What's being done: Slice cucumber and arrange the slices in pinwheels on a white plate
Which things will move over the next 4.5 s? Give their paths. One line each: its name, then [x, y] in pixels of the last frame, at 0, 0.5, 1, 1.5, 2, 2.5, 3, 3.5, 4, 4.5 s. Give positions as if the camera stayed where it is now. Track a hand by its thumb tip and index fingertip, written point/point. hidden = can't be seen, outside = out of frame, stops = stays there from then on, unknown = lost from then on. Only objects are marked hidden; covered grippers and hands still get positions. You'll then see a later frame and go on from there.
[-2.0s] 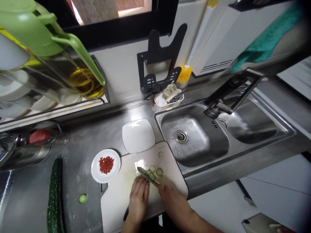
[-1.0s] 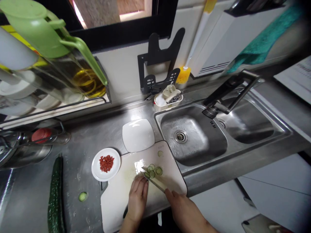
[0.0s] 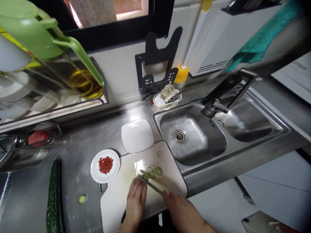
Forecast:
kitchen knife: [155, 187] [152, 185] [149, 181] [154, 183] [157, 190] [157, 189] [153, 186] [150, 181] [157, 176] [155, 187]
right hand: [175, 201]/[166, 200] [171, 198]/[163, 198] [165, 194]/[159, 192] [175, 199]/[165, 194] [181, 208]/[168, 203] [180, 205]/[168, 202] [172, 199]/[165, 199] [168, 195]/[161, 193] [172, 191]/[164, 186] [179, 205]/[167, 200]

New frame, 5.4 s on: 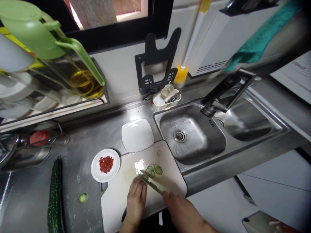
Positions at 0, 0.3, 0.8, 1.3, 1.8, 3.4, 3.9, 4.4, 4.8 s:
kitchen knife: [155, 187] [153, 185] [151, 182] [155, 185] [156, 189] hidden [149, 179] [149, 181] [150, 186]
cucumber with a cut end: [134, 198] [134, 198] [134, 197] [134, 198] [134, 198] [134, 198] [133, 198] [101, 205] [100, 206]
left hand: [145, 186]/[148, 182] [145, 186]/[148, 182] [146, 186]/[148, 181] [145, 186]/[148, 182] [145, 186]/[148, 182] [146, 186]/[148, 181] [145, 190]/[147, 180] [105, 199]/[100, 191] [106, 197]/[96, 190]
right hand: [175, 200]/[167, 199] [173, 198]/[165, 198] [169, 193]/[162, 193] [177, 202]/[166, 199] [179, 205]/[168, 202] unknown

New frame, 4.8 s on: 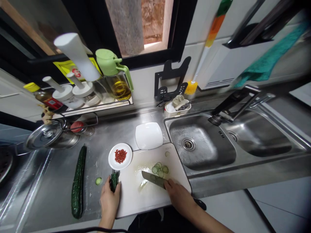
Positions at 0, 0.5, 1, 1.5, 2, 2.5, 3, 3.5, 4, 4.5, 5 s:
kitchen knife: [157, 181] [170, 182] [175, 178] [174, 177] [162, 182] [157, 183] [157, 182] [162, 187] stops
thin cucumber slice: hidden hidden hidden hidden [146, 172] [145, 173] [145, 173] [143, 172] [138, 173] [131, 173] [131, 173]
left hand: [118, 183]/[111, 176] [147, 182]/[148, 173] [161, 176]/[164, 175] [162, 176]/[164, 175] [144, 173]/[147, 174] [142, 173]/[144, 175] [142, 173]/[144, 175] [140, 173]/[142, 175] [136, 173]/[136, 168] [152, 172]/[154, 170] [152, 172]/[153, 173]
right hand: [176, 191]/[166, 185] [182, 192]/[174, 185] [188, 190]/[179, 183] [186, 189]/[178, 182] [177, 195]/[170, 191] [176, 199]/[165, 190] [174, 201]/[164, 192] [182, 205]/[170, 196] [183, 207]/[172, 197] stops

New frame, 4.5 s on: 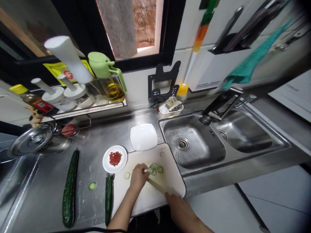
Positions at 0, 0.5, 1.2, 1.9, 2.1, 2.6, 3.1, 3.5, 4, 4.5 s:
kitchen knife: [159, 188] [159, 188] [156, 182] [155, 183] [157, 184] [159, 186] stops
thin cucumber slice: hidden [148, 171] [144, 174] [143, 174] [143, 174] [128, 175] stops
left hand: [147, 173]/[149, 171] [147, 173]/[148, 173] [140, 174]/[143, 174] [140, 174]/[143, 174] [141, 174]/[143, 174] [125, 176]/[126, 176] [140, 170]/[142, 167] [151, 170]/[155, 168] [151, 170]/[154, 170] [153, 169]/[155, 172]
right hand: [177, 204]/[167, 197] [178, 204]/[168, 197] [173, 200]/[163, 190] [171, 201]/[162, 189] [174, 202]/[164, 191] [179, 204]/[169, 195] stops

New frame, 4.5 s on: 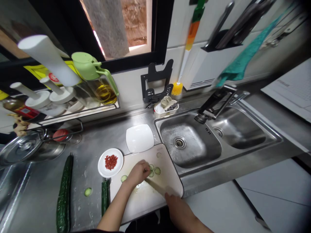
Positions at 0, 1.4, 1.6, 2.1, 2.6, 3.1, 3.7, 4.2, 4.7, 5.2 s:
kitchen knife: [158, 188] [157, 188] [157, 189] [158, 188] [152, 185] [150, 184] [155, 188] [156, 188] [157, 191] [158, 192]
thin cucumber slice: hidden hidden hidden [140, 176] [138, 177] [137, 177] [137, 177] [123, 178] stops
left hand: [150, 171]/[151, 174] [147, 174]/[149, 170] [147, 173]/[149, 173] [137, 176]/[140, 178] [135, 178]/[138, 179] [135, 177]/[138, 179] [135, 178]/[137, 179] [121, 180]/[123, 180] [147, 173]/[148, 172] [149, 174]/[152, 173]
right hand: [176, 205]/[166, 197] [175, 204]/[167, 199] [175, 204]/[167, 200] [178, 204]/[168, 199] [170, 200]/[161, 193] [168, 197]/[160, 191] [173, 202]/[164, 196] [174, 203]/[166, 197] stops

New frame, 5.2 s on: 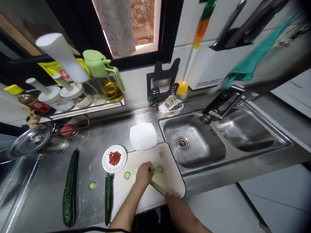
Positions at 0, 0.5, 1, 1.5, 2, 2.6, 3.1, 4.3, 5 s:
kitchen knife: [160, 190] [159, 185] [154, 181] [153, 181] [156, 184] [159, 186] [159, 186] [158, 182] [154, 178]
thin cucumber slice: hidden [142, 171] [141, 172] [141, 172] [141, 173] [127, 175] stops
thin cucumber slice: hidden [152, 167] [152, 167] [152, 167] [152, 167] [152, 167] [152, 167] [143, 171] [143, 171]
left hand: [152, 172]/[154, 171] [140, 172]/[142, 174] [139, 173]/[141, 174] [139, 173]/[141, 174] [139, 172]/[142, 174] [124, 176]/[126, 176] [144, 170]/[145, 166] [140, 172]/[143, 172] [139, 172]/[143, 171]
right hand: [177, 203]/[168, 197] [179, 202]/[169, 197] [170, 197]/[162, 189] [169, 197]/[161, 190] [173, 202]/[164, 194] [177, 203]/[168, 196] [177, 203]/[169, 198] [178, 201]/[166, 189] [168, 193]/[160, 185]

